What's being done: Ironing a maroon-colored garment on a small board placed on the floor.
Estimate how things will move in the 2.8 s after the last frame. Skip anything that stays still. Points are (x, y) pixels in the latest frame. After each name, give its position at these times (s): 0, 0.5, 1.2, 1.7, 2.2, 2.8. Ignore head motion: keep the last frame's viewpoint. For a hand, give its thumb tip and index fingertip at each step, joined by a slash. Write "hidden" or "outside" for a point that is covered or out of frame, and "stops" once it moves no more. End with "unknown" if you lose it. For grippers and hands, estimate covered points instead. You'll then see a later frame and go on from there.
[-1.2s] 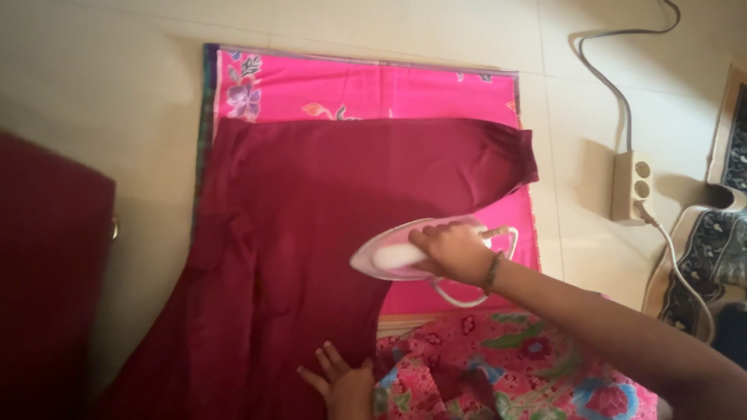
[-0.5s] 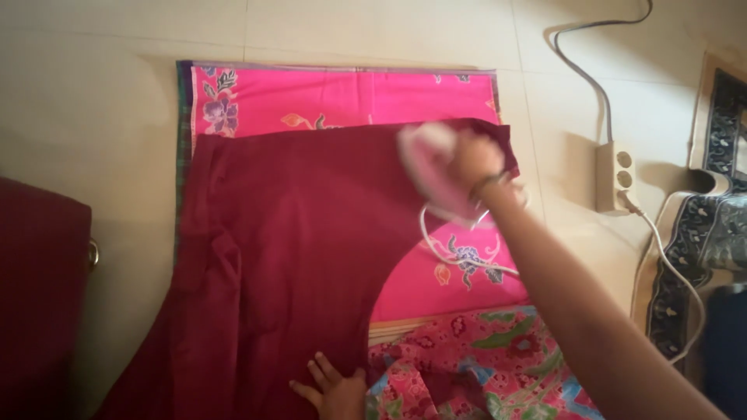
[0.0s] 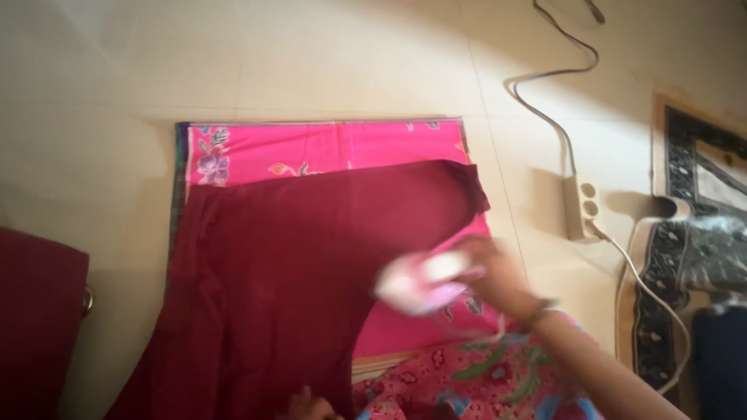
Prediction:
pink and white iron: (430, 281) (586, 231) (590, 260) stops
maroon garment: (292, 280) (312, 273) (298, 271) (198, 237) (30, 139) (129, 249)
left hand: (324, 395)/(318, 389) (196, 226)/(173, 220) (249, 165)/(246, 166) unknown
right hand: (462, 278)/(461, 261) (588, 231)/(602, 230) (279, 395)/(293, 344) outside outside unknown

